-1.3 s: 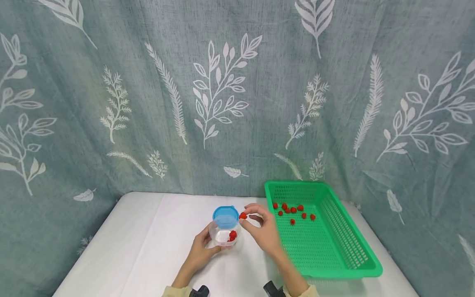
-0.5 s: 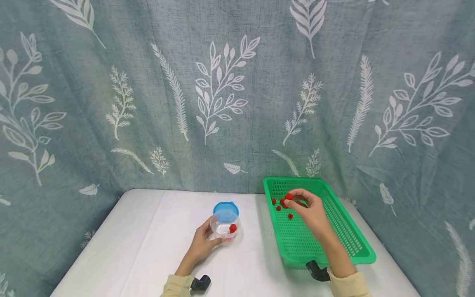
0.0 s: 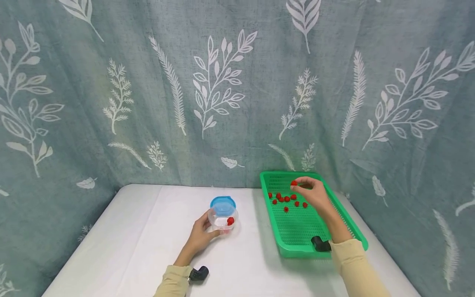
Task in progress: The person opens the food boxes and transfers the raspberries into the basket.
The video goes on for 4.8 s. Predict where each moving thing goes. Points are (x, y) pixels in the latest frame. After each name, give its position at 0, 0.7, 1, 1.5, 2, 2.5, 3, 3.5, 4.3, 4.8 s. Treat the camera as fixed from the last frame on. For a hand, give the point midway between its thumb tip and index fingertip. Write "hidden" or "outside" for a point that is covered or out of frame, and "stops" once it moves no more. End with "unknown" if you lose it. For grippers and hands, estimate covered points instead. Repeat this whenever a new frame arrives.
red raspberry: (294, 183) (298, 186) (295, 196) (291, 209) stops
right hand: (296, 183) (300, 186) (299, 195) (294, 194) (276, 183) (250, 194) (232, 208) (230, 213) (232, 218) (235, 219)

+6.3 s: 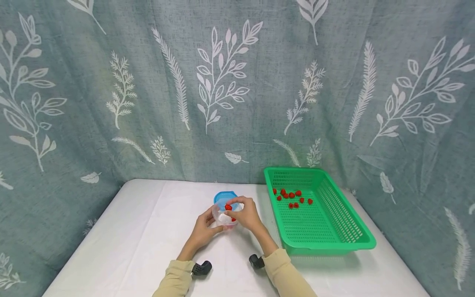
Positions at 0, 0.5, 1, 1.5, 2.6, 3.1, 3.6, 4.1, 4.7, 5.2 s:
red raspberry: (228, 207) (226, 201) (246, 190) (278, 177) (285, 193) (279, 202) stops
right hand: (232, 206) (231, 201) (250, 190) (281, 177) (289, 190) (289, 192) (284, 181) (260, 184) (239, 206) (240, 209)

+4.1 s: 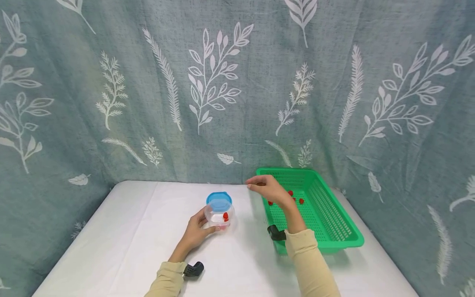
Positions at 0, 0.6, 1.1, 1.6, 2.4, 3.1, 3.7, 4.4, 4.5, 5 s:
red raspberry: (226, 215) (226, 215) (226, 215) (225, 216) (221, 215) (221, 201) (227, 189) (266, 171) (275, 165) (281, 177)
right hand: (252, 184) (231, 207) (232, 210) (231, 213) (227, 216) (225, 201) (229, 190) (270, 172) (278, 167) (284, 177)

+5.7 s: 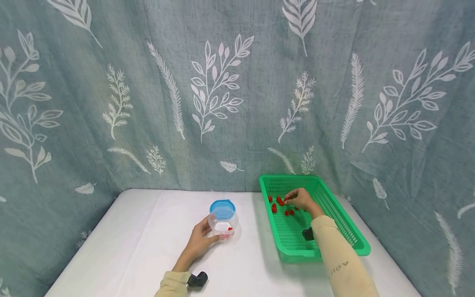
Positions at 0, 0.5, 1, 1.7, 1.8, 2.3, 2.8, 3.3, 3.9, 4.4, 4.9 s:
red raspberry: hidden hidden hidden hidden hidden hidden (219, 227) (219, 227) (219, 227) (218, 222) (226, 205)
right hand: (289, 198) (264, 184) (233, 198) (222, 217) (224, 222) (229, 225) (228, 224) (227, 226) (226, 226) (225, 220) (231, 203)

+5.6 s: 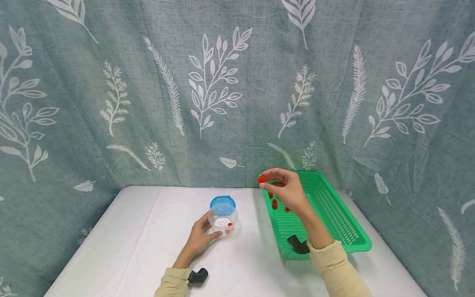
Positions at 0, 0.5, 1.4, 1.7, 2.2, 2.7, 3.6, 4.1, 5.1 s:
red raspberry: (262, 179) (283, 176) (281, 197) (288, 217) stops
right hand: (266, 181) (285, 176) (287, 197) (284, 193) (260, 182) (234, 210) (233, 219) stops

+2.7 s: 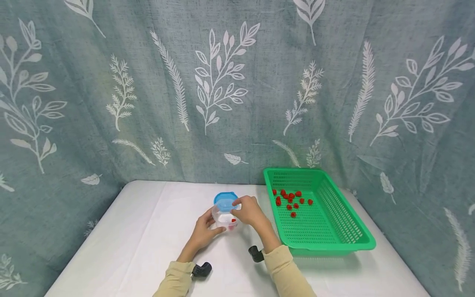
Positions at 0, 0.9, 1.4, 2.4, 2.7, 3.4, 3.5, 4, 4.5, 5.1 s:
red raspberry: (234, 220) (234, 220) (234, 220) (232, 218) (232, 217) (230, 200) (230, 199) (240, 197) (277, 179) (288, 175)
right hand: (238, 206) (237, 216) (237, 214) (239, 217) (239, 216) (235, 200) (234, 198) (243, 197) (280, 180) (291, 176)

